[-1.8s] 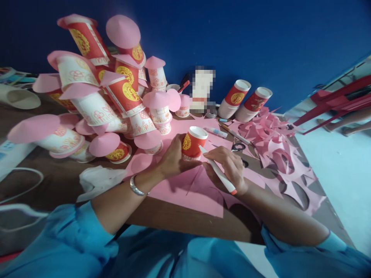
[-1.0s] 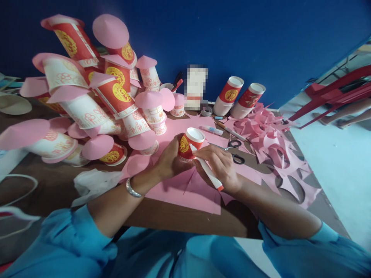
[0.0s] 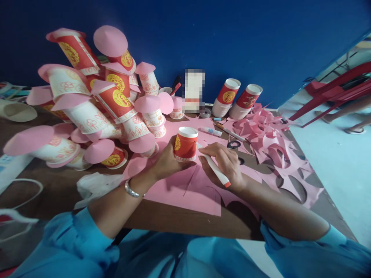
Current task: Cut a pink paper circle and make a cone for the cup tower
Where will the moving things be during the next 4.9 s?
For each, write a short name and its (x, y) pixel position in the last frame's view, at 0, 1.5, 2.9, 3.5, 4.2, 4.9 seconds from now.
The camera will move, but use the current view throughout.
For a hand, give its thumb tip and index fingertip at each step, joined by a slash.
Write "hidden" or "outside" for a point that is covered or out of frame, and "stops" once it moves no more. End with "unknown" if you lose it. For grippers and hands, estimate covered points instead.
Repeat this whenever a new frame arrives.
white utility knife with orange end: (216, 168) (214, 179) (201, 177) (207, 174) (210, 171) (213, 172)
right hand: (201, 157)/(199, 154) (198, 165)/(195, 164) (189, 166)/(187, 164) (194, 163)/(193, 162) (198, 159)/(196, 158) (199, 159)/(196, 158)

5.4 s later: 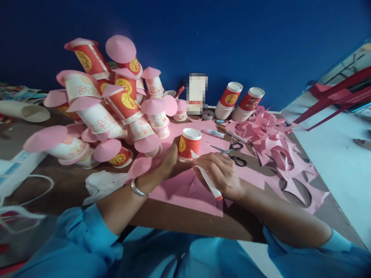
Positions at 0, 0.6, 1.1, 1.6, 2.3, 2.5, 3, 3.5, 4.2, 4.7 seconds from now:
white utility knife with orange end: (208, 179) (208, 175) (213, 170) (214, 170) (213, 174) (211, 174) (208, 176) (226, 142) (218, 142) (217, 144)
left hand: (199, 158)/(187, 141) (199, 163)/(188, 141) (200, 160)/(187, 141) (200, 160)/(187, 141) (199, 164)/(189, 141) (198, 164)/(188, 141) (199, 164)/(187, 142) (197, 156)/(187, 138) (182, 147)/(196, 139) (197, 159)/(194, 140)
right hand: (196, 168)/(193, 164) (196, 164)/(195, 162) (201, 159)/(199, 156) (202, 159)/(199, 156) (200, 162)/(198, 158) (199, 163)/(197, 162) (197, 166)/(194, 163) (215, 138)/(212, 131) (200, 161)/(209, 125) (195, 161)/(208, 129)

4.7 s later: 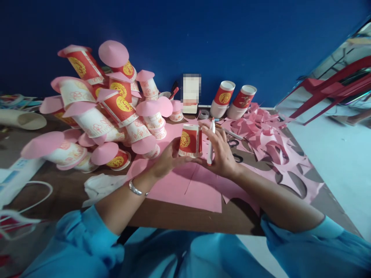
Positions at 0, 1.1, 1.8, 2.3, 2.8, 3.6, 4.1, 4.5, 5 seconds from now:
red paper cup with gold emblem: (190, 141) (180, 139) (185, 144) (188, 147) (187, 146) (186, 144) (185, 144) (183, 143) (187, 146)
white utility knife with orange end: (211, 142) (206, 150) (213, 176) (205, 174) (207, 171) (213, 165) (213, 166) (211, 168) (205, 178)
left hand: (194, 157)/(190, 139) (190, 153)/(190, 140) (196, 160)/(188, 145) (199, 166)/(187, 149) unknown
right hand: (192, 160)/(201, 128) (191, 168)/(198, 138) (201, 170)/(197, 163) (197, 166)/(193, 163) (199, 164)/(195, 160) (204, 157)/(200, 154) (202, 158)/(200, 157) (200, 161)/(199, 159) (198, 169)/(193, 167)

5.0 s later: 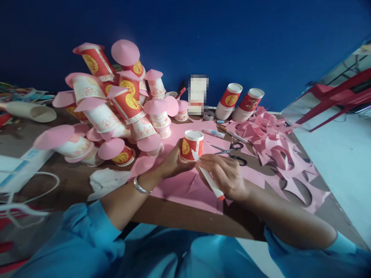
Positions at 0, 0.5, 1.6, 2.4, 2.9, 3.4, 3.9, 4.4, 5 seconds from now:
white utility knife with orange end: (209, 178) (209, 175) (210, 174) (213, 170) (210, 178) (209, 176) (212, 171) (213, 168) (217, 173)
left hand: (203, 166)/(191, 145) (201, 167)/(190, 148) (199, 157)/(191, 142) (198, 155)/(192, 145) (202, 162)/(191, 143) (203, 164)/(193, 145) (203, 159)/(193, 145) stops
right hand: (203, 169)/(198, 166) (202, 166)/(198, 162) (202, 164)/(199, 161) (205, 160)/(202, 157) (202, 169)/(198, 166) (201, 167)/(198, 164) (204, 161)/(200, 159) (206, 159)/(203, 156) (205, 163)/(203, 159)

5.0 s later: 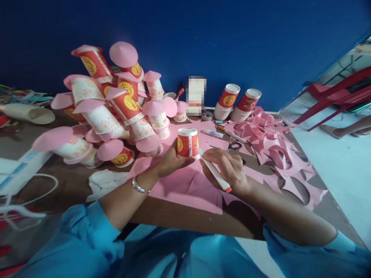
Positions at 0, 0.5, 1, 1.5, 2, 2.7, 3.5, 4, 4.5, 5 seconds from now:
red paper cup with gold emblem: (188, 144) (189, 145) (189, 145) (188, 144) (187, 143) (185, 139) (187, 138) (188, 137) (189, 135) (189, 134)
white utility knife with orange end: (215, 172) (213, 171) (211, 172) (209, 174) (218, 169) (208, 151) (208, 150) (209, 149) stops
right hand: (203, 163)/(202, 159) (203, 163)/(200, 159) (202, 164)/(198, 161) (200, 165)/(198, 164) (206, 163)/(200, 160) (194, 158)/(196, 142) (195, 153)/(196, 141) (195, 154)/(196, 139) (195, 152)/(196, 138) (197, 149)/(197, 139)

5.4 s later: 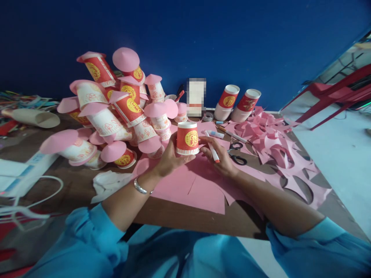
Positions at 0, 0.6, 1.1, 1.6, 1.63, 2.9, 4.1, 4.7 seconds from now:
white utility knife with orange end: (213, 149) (212, 176) (208, 180) (205, 177) (205, 177) (206, 162) (209, 172) (210, 175)
right hand: (201, 149)/(198, 139) (201, 179)/(192, 159) (198, 175)/(195, 171) (195, 173)/(192, 167) (196, 173)/(192, 167) (198, 165)/(196, 149) (200, 167)/(197, 162) (199, 168)/(196, 164)

